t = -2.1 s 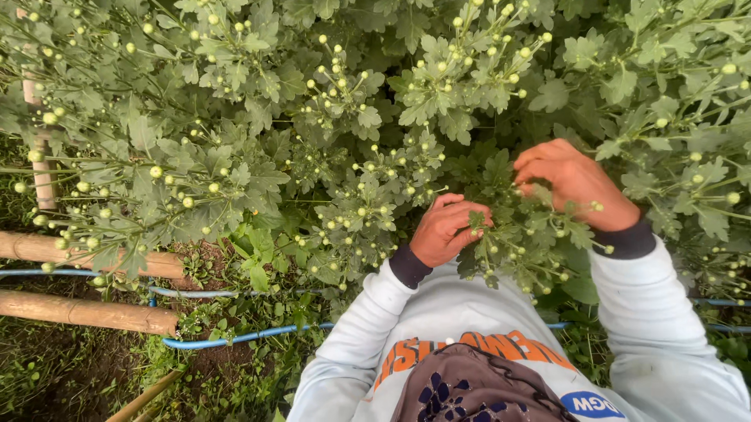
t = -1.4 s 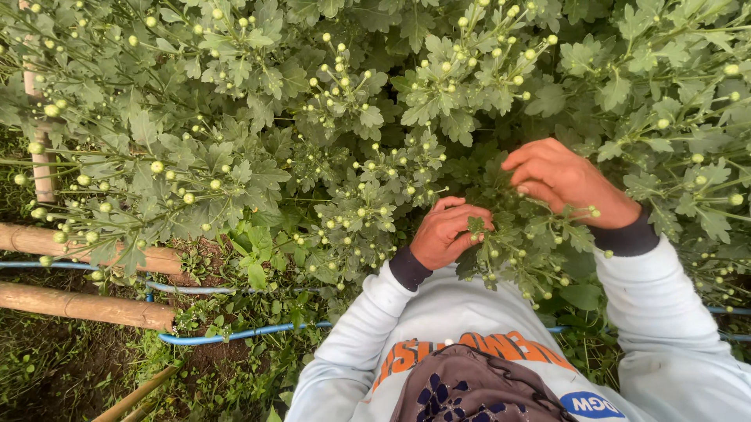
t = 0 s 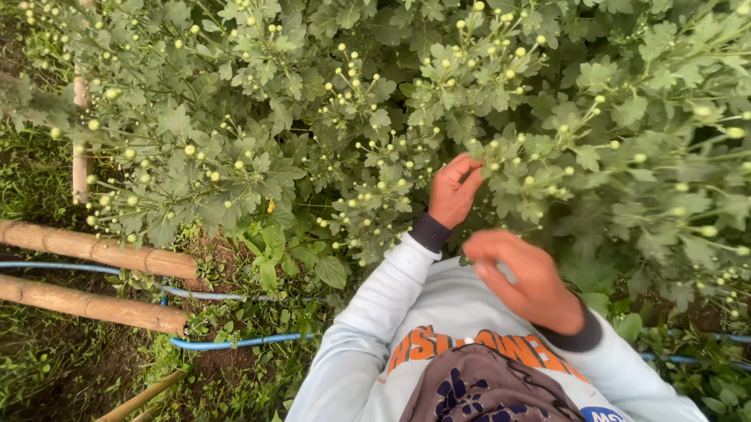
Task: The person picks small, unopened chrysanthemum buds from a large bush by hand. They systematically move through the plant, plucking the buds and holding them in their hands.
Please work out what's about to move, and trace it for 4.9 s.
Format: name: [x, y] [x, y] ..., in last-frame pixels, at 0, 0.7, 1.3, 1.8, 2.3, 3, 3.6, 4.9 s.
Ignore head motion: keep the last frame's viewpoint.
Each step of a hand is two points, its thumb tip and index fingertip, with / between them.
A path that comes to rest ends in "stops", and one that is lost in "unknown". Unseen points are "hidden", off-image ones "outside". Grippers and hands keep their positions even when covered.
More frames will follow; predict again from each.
tall leafy chrysanthemum stem with buds: [522, 170] [518, 150] [519, 157] [499, 151] [501, 176] [510, 198] [525, 101] [533, 122]
left hand: [485, 170]/[485, 168] [483, 169]/[489, 168] [482, 172]/[488, 163] [456, 160]/[462, 159] [486, 185]/[487, 186] [491, 183]/[490, 182] [481, 110]/[479, 118] [509, 147]/[516, 143]
right hand: [475, 264]/[467, 256] [495, 195]/[494, 199] [502, 179]/[513, 164] [497, 194]/[500, 194] [510, 188]/[497, 188] [498, 182]/[519, 185] [542, 177]/[537, 180] [535, 157]/[529, 149]

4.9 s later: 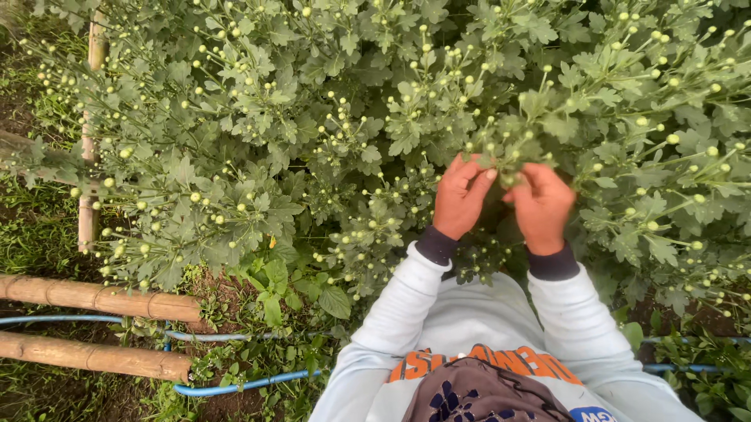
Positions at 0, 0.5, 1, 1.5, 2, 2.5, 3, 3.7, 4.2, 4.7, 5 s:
tall leafy chrysanthemum stem with buds: [514, 143] [508, 146] [505, 139] [531, 166] [499, 169] stops
short chrysanthemum stem with small buds: [481, 258] [481, 258] [481, 258] [481, 258] [481, 258] [455, 241] [434, 263] [474, 269] [481, 269] [500, 260] [508, 262]
left hand: [493, 168]/[500, 164] [492, 171]/[494, 167] [485, 174]/[487, 169] [510, 193]/[514, 180] [458, 216]/[464, 218] [455, 246]/[450, 230] [428, 273]/[432, 265] [467, 291]/[477, 281] [468, 295]/[470, 275] [464, 262]/[465, 256] [487, 261]/[487, 252]
right hand: [520, 175]/[514, 168] [503, 170]/[509, 167] [528, 189]/[529, 179] [559, 183]/[554, 195] [534, 271]/[528, 274] [467, 247]/[469, 246] [472, 239]/[467, 233] [481, 248]/[471, 236] [483, 246]/[475, 245] [509, 237]/[500, 231] [517, 237]/[509, 232]

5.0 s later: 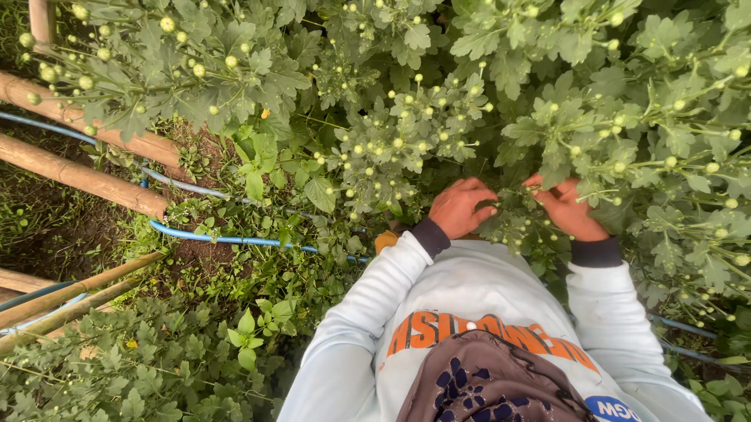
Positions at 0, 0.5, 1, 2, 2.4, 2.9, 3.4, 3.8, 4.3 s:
short chrysanthemum stem with small buds: [514, 217] [518, 218] [504, 221] [508, 214] [502, 204] [495, 203] stops
left hand: [492, 208]/[496, 199] [495, 212]/[489, 212] [479, 211]/[477, 216] [492, 204]/[489, 203] [503, 185]/[502, 166] [500, 184]/[500, 176] [489, 188]/[484, 177] [487, 179]/[484, 178] [481, 173]/[476, 154]
right hand: [533, 191]/[526, 183] [536, 196]/[529, 189] [522, 196]/[517, 187] [522, 194]/[531, 189] [511, 172]/[514, 171] [495, 180]/[494, 170] [498, 172]/[495, 171] [495, 173]/[496, 167] [516, 173]/[525, 174]

